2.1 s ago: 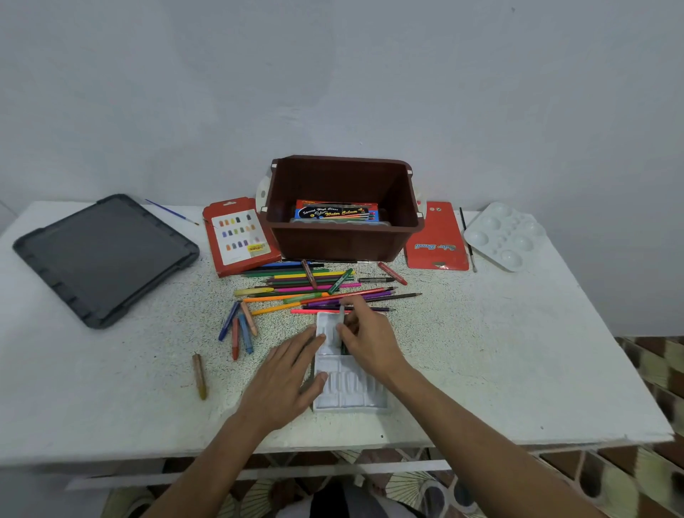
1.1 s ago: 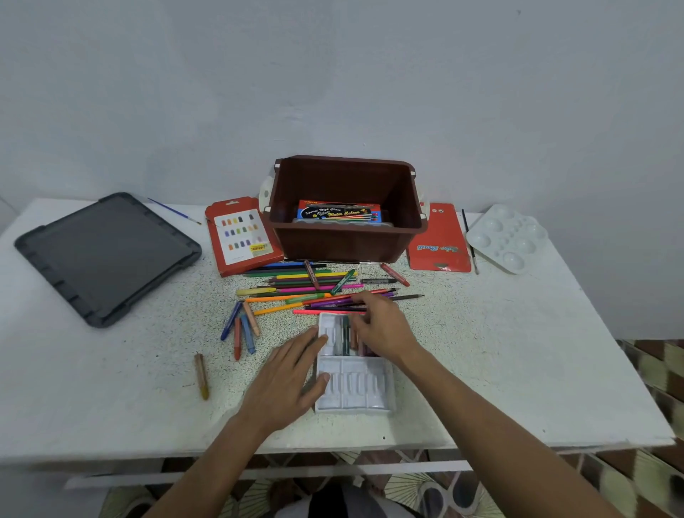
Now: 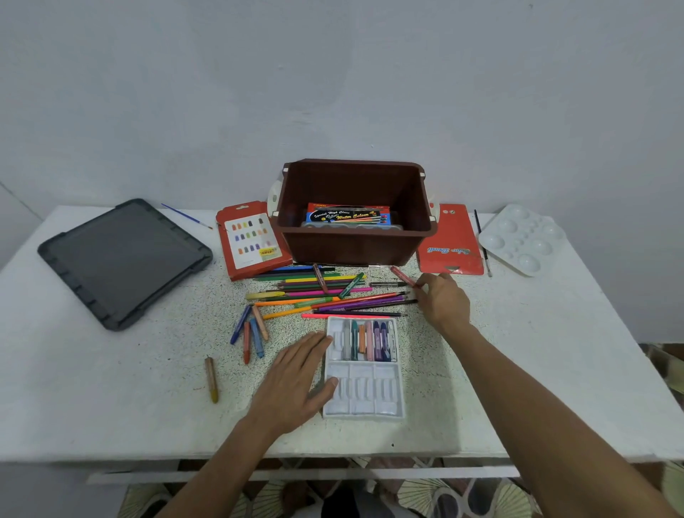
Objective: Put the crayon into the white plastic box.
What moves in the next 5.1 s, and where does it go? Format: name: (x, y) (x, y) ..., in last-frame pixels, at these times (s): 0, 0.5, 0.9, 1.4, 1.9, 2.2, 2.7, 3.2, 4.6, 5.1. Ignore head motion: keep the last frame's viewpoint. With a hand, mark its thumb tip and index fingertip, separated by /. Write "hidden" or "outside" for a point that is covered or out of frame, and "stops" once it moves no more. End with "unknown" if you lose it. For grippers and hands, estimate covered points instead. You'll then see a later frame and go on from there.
red crayon: (403, 276) (388, 276) (347, 332) (341, 340) stops
black crayon: (387, 284) (387, 284) (387, 284) (387, 284) (387, 284) (387, 284) (387, 284) (386, 284) (335, 336) (331, 340)
right hand: (420, 284)/(420, 284) (404, 274)/(402, 274) (353, 310)/(350, 308) (345, 319)/(342, 315) (338, 327)/(340, 309) (338, 327)/(350, 295) (393, 282)/(395, 274) (399, 284)/(394, 281) (336, 321)/(340, 314) (327, 329)/(331, 311)

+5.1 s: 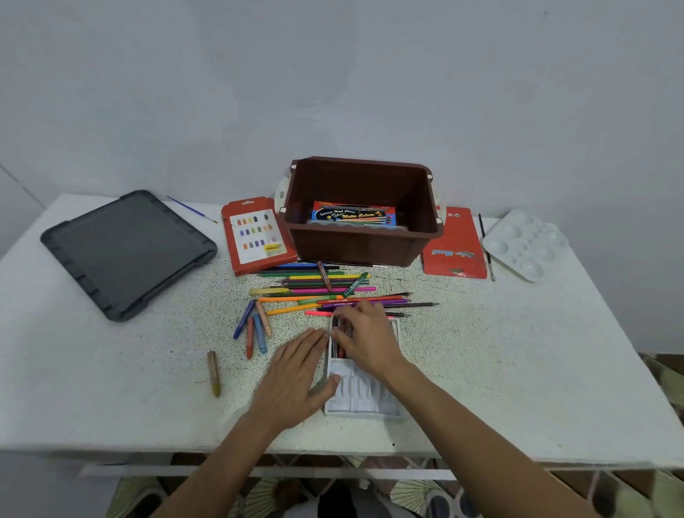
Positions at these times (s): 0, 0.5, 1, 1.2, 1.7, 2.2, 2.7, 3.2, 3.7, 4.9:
dark green crayon: (355, 284) (355, 284) (355, 284) (355, 284) (361, 278) (362, 278) (341, 361) (331, 385) stops
left hand: (337, 372)/(327, 333) (337, 372)/(325, 332) (329, 323)/(330, 311) (345, 291)/(344, 283) (360, 282)/(357, 269) (362, 286)/(370, 258) (342, 360)/(349, 332) (337, 384)/(339, 354) (342, 389)/(334, 337) (314, 292)/(329, 282)
right hand: (331, 326)/(335, 309) (350, 321)/(360, 312) (375, 356)/(377, 325) (374, 371)/(380, 327) (374, 367)/(381, 326) (374, 368)/(380, 327) (380, 365)/(385, 328) stops

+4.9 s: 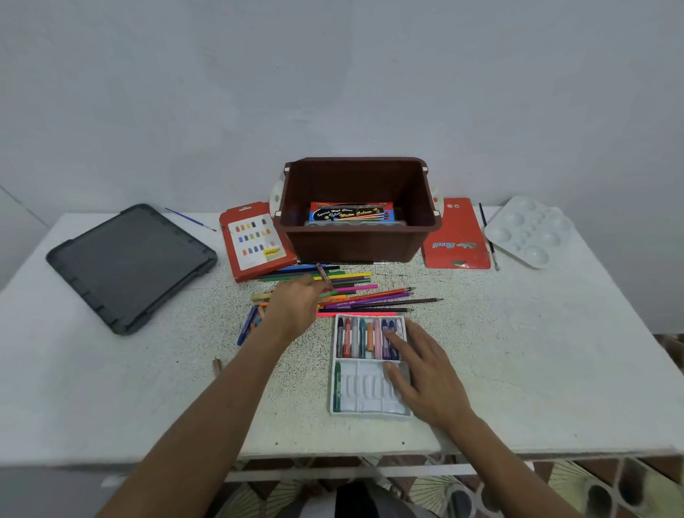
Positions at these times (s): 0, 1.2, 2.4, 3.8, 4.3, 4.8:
light green crayon: (325, 296) (345, 387) stops
brown crayon: (324, 276) (324, 276) (321, 271) (354, 386) stops
left hand: (315, 293)/(329, 282) (350, 385)/(342, 336) (339, 279)/(332, 280) (356, 380)/(360, 362) (360, 385)/(355, 347) (310, 323)/(307, 313)

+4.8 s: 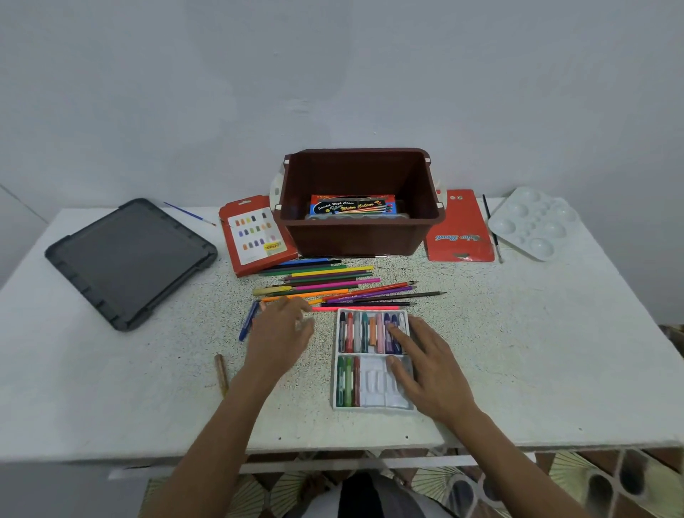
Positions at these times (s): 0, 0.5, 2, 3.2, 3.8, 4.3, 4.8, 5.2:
yellow crayon: (271, 290) (273, 289) (366, 381) stops
peach crayon: (268, 316) (268, 316) (268, 316) hidden (298, 290) (361, 344) (374, 390) (374, 384)
left hand: (312, 317)/(309, 308) (269, 286)/(274, 281) (371, 372)/(365, 340) (272, 318)/(266, 315) (300, 289)/(300, 272) (362, 344)/(358, 339) (386, 405)/(381, 388) (380, 396)/(377, 373)

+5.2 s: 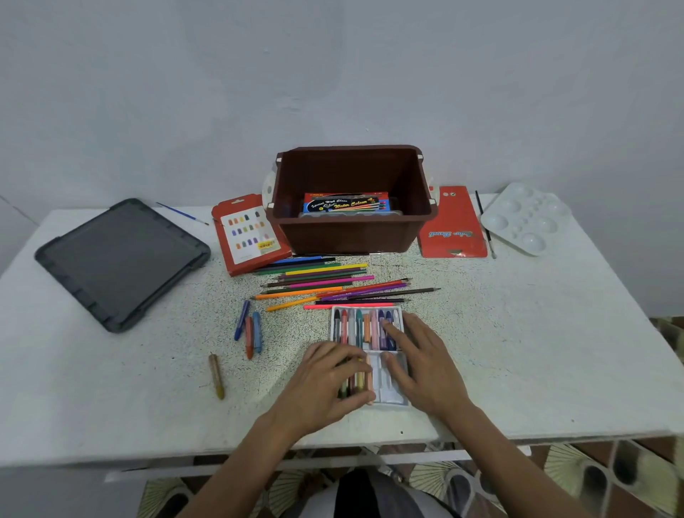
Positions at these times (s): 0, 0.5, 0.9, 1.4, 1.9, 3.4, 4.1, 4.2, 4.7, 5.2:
light blue crayon: (256, 332) (256, 332) (256, 332) (261, 324) (264, 317) (358, 361) (380, 382) stops
left hand: (375, 392)/(371, 370) (372, 390)/(371, 369) (297, 343)/(297, 331) (267, 339)/(271, 322) (273, 338)/(272, 324) (355, 355)/(359, 336) (382, 372)/(381, 347) (384, 374)/(383, 341) (380, 375)/(354, 332) (278, 340)/(272, 331)
right hand: (387, 353)/(387, 322) (388, 353)/(387, 321) (388, 352)/(387, 322) (388, 352)/(387, 322) (383, 370)/(368, 351) (393, 355)/(389, 332) stops

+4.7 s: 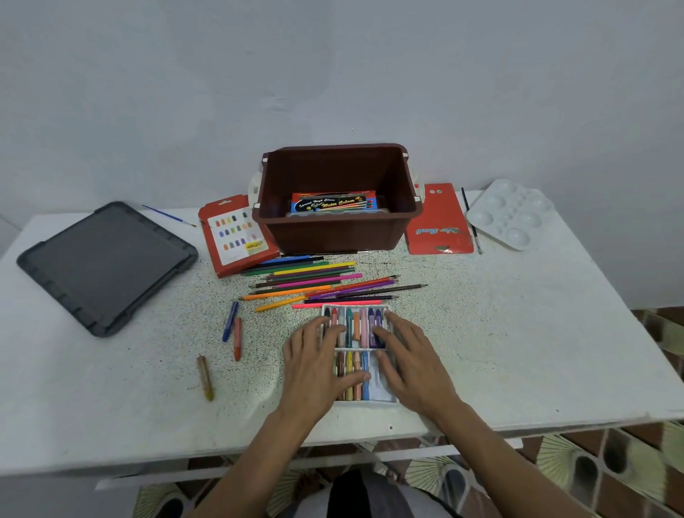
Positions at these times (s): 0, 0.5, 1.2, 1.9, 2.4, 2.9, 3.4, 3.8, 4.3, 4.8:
orange-red crayon: hidden hidden (272, 327) (366, 364) (375, 368) stops
dark blue crayon: (230, 320) (230, 320) (230, 320) (230, 320) (230, 320) (230, 320) (240, 318) (248, 316) (325, 326) (378, 367)
left hand: (369, 372)/(342, 330) (266, 341)/(260, 332) (271, 330)/(269, 322) (368, 353)/(362, 338) (379, 359)/(370, 331) (350, 343)/(335, 326) (246, 328)/(233, 311) (246, 324)/(243, 303) (335, 329)/(325, 302) (378, 362)/(373, 345)
right hand: (380, 353)/(377, 328) (381, 348)/(379, 328) (387, 345)/(386, 330) (393, 346)/(383, 323) (394, 348)/(383, 321) (393, 349)/(384, 322) (395, 346)/(384, 324) (393, 347)/(383, 322) (396, 363)/(389, 328) (391, 364)/(387, 328)

